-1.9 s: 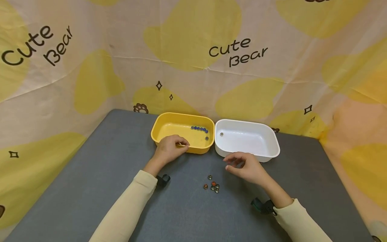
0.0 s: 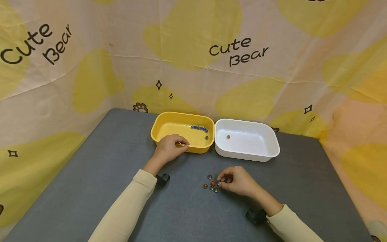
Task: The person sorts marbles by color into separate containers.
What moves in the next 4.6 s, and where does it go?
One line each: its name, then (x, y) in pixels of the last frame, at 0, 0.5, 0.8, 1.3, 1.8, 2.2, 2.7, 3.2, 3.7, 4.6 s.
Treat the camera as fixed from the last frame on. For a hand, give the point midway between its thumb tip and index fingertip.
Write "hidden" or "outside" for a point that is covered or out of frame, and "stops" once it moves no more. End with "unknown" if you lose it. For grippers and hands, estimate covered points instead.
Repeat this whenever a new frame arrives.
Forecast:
amber glass marble: (218, 183) (222, 173) (225, 166) (231, 150) (236, 139) (236, 136) (237, 136) (237, 138) (237, 139) (231, 140)
right hand: (217, 184) (221, 174) (224, 167) (230, 152) (234, 141) (234, 136) (235, 136) (235, 139) (235, 140) (237, 135)

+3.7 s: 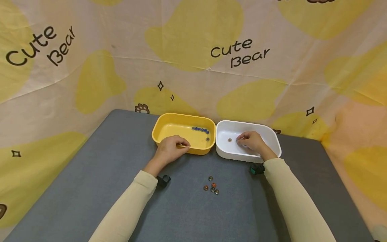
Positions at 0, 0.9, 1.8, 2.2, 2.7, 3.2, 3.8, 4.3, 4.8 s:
right hand: (236, 141) (238, 137) (231, 151) (220, 162) (212, 172) (208, 178) (207, 180) (208, 179) (210, 175)

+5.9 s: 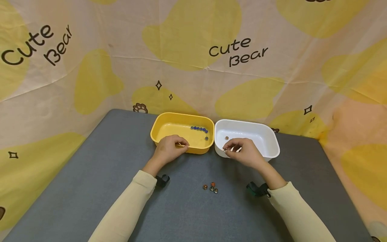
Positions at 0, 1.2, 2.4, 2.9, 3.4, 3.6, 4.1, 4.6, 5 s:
greenish glass marble: (225, 150) (237, 136) (237, 140) (232, 141) (232, 141) (232, 141) hidden hidden hidden
right hand: (223, 151) (235, 136) (235, 140) (235, 135) (233, 141) (231, 149) (221, 174) (216, 189) (215, 192)

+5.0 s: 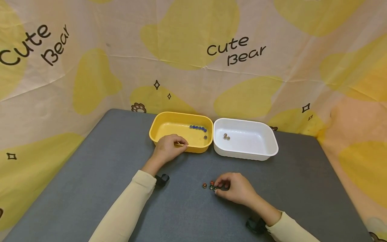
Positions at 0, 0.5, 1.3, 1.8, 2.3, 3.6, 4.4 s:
clear brownish glass marble: (215, 190) (215, 189) (219, 183) (227, 170) (234, 156) (238, 136) (238, 139)
right hand: (214, 191) (213, 191) (217, 184) (224, 170) (232, 157) (236, 137) (235, 140)

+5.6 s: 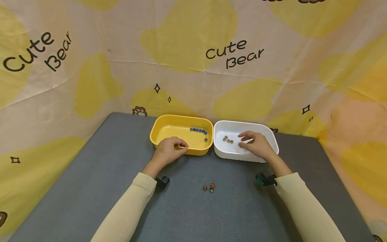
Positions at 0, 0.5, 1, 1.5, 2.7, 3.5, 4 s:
right hand: (237, 141) (232, 151) (221, 165) (213, 177) (210, 186) (210, 185) (212, 180)

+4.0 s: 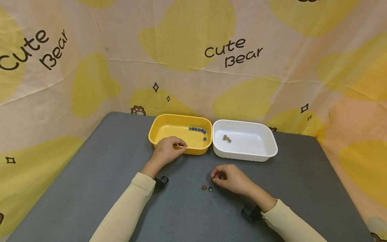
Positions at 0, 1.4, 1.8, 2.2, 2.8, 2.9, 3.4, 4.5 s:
red glass marble: (213, 179) (229, 144) (234, 139) (237, 136) (236, 136) (236, 136) (237, 138) (236, 140)
right hand: (211, 180) (227, 146) (231, 140) (234, 138) stops

